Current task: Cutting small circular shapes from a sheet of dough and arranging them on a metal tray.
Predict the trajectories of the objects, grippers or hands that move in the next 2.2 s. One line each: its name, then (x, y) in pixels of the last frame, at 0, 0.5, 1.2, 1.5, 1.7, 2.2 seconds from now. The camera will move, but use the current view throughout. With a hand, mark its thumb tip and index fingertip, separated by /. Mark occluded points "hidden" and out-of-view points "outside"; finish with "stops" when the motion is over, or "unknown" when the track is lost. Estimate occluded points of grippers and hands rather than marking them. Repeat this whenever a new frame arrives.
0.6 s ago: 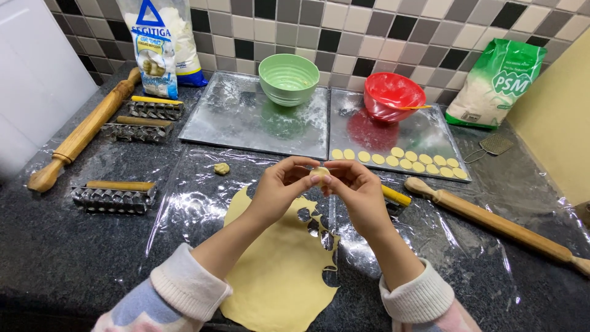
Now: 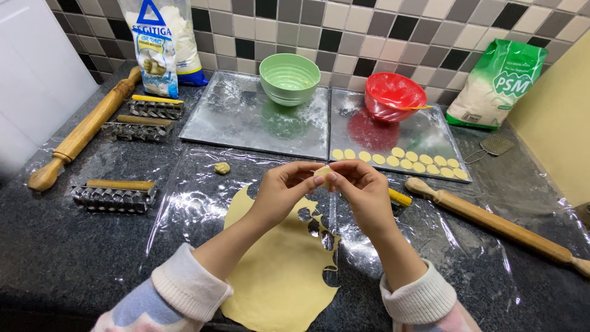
left hand: (323, 180)/(323, 166) (315, 172)/(314, 169) (317, 174)/(314, 170) (317, 174)/(315, 171) (313, 170)/(314, 169) (318, 176)/(324, 167)

